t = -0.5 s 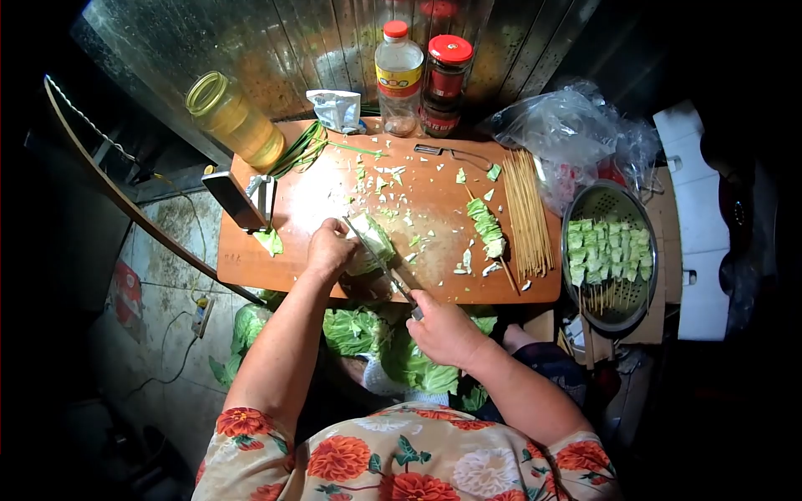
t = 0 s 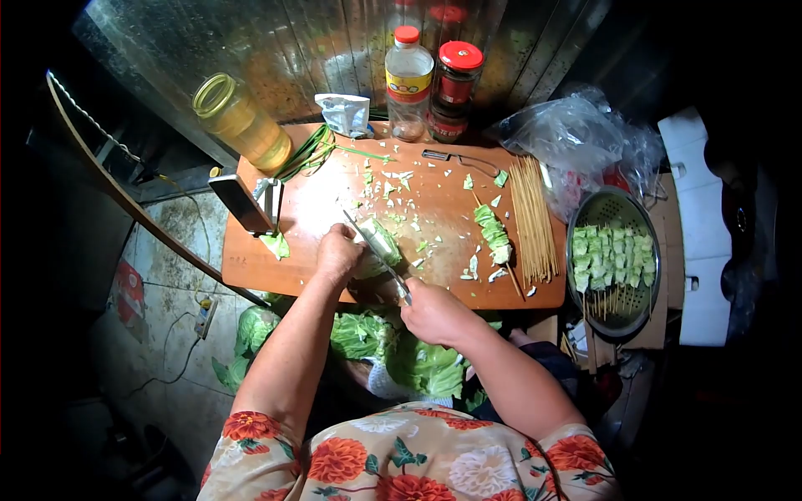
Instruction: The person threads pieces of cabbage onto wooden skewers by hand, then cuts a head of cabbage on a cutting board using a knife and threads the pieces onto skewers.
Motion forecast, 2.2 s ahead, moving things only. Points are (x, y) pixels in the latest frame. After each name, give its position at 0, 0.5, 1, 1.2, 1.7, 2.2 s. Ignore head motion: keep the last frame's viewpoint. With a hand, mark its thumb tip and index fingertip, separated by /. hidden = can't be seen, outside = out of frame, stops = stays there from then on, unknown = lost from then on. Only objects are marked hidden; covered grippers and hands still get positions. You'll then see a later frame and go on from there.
kitchen knife: (378, 256) (374, 250) (420, 244) (417, 260) (414, 265) (398, 247)
pale leafy cabbage chunk: (366, 261) (329, 250) stops
green cabbage wedge: (382, 242) (382, 242) (396, 244) (404, 249) stops
left hand: (365, 245)/(352, 239) (330, 239)/(317, 225) (386, 250)/(381, 236) (393, 255)/(385, 242) stops
right hand: (408, 305)/(416, 297) (399, 298)/(405, 288) (434, 305)/(441, 288) (434, 318)/(441, 299) (440, 317)/(443, 296) (426, 292)/(430, 274)

